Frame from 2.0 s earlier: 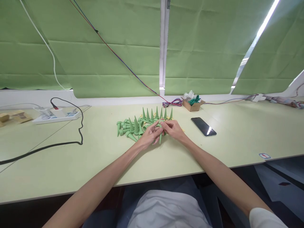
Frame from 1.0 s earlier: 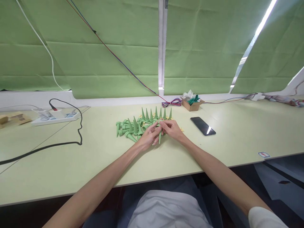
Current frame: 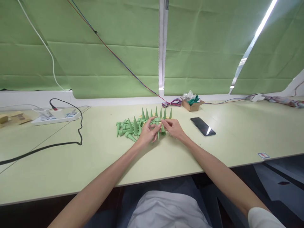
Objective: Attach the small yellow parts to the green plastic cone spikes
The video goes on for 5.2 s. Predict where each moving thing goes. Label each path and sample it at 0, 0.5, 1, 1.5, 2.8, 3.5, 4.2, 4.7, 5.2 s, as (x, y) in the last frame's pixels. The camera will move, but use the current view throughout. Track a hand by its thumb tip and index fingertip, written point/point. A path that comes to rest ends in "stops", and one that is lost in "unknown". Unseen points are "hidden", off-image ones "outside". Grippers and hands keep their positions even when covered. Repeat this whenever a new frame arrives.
green plastic cone spike: (159, 134) (159, 141) (160, 142) stops
small yellow plastic part: hidden hidden hidden (167, 125) (165, 128) (165, 127) (165, 128) (161, 123) (160, 125)
left hand: (163, 124)/(160, 118) (165, 131)/(164, 129) (163, 131)/(162, 131) (162, 129)/(162, 131) (163, 132)/(165, 133) (163, 132)/(165, 133) (163, 132)/(165, 133) (162, 130)/(162, 131) (163, 129)/(160, 130)
right hand: (162, 120)/(167, 129) (167, 125)/(166, 126) (169, 125)/(166, 126) (171, 125)/(166, 125) (170, 128)/(166, 129) (168, 127)/(165, 128) (169, 128)/(166, 129) (163, 124)/(163, 123) (160, 125)/(161, 125)

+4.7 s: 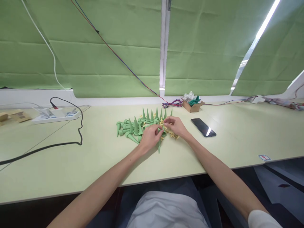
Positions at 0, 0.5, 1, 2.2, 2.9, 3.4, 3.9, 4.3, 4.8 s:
green plastic cone spike: (160, 144) (159, 144) (159, 144) (159, 136) (161, 136) (161, 135) (161, 135) (160, 133) (158, 133)
left hand: (163, 130)/(162, 131) (163, 129)/(160, 131) (163, 129)/(160, 130) (159, 125)/(157, 127) (160, 124)/(157, 127) (159, 124)/(156, 126) (159, 124)/(156, 126) (156, 121)/(154, 125) (157, 121)/(155, 123)

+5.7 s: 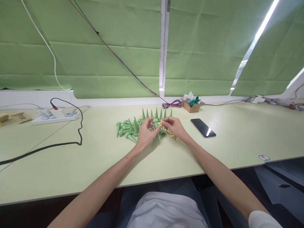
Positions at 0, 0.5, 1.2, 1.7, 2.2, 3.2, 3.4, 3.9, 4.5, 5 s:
green plastic cone spike: (156, 134) (157, 128) stops
right hand: (161, 122)/(162, 124) (162, 120)/(165, 127) (162, 120)/(165, 128) (160, 123)/(163, 125) (161, 120)/(167, 130) (161, 122)/(164, 127) (162, 120)/(166, 130) (162, 120)/(162, 125) (162, 120)/(166, 130) (160, 122)/(161, 123)

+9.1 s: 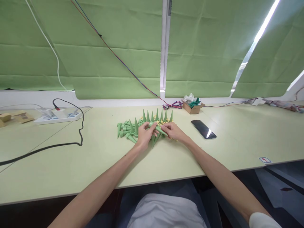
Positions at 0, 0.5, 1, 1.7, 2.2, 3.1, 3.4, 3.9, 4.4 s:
green plastic cone spike: (160, 130) (158, 126) (160, 127) (167, 126) (162, 124) (138, 117) (138, 117) (138, 118) (136, 117)
left hand: (159, 122)/(154, 127) (153, 120)/(147, 122) (164, 129)/(159, 131) (163, 131)/(163, 134) (167, 144)/(160, 151) (167, 146)/(159, 152) (170, 147)/(162, 153) stops
right hand: (159, 126)/(166, 134) (158, 132)/(159, 126) (165, 119)/(164, 123) (170, 117)/(171, 126) (163, 121)/(163, 125) (135, 112)/(137, 117) (136, 112)/(138, 116) (137, 112)/(138, 116) (137, 115)/(138, 117)

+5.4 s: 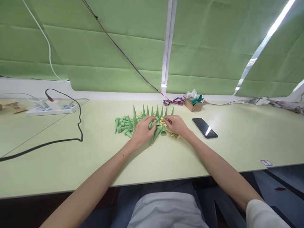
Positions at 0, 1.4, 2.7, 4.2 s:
green plastic cone spike: (156, 135) (156, 135) (161, 143) (160, 137)
left hand: (156, 124)/(157, 121) (155, 125)/(160, 125) (160, 131)/(163, 134) (160, 124)/(159, 125)
right hand: (165, 120)/(165, 124) (167, 129)/(163, 126) (166, 122)/(163, 123) (162, 125)/(162, 127)

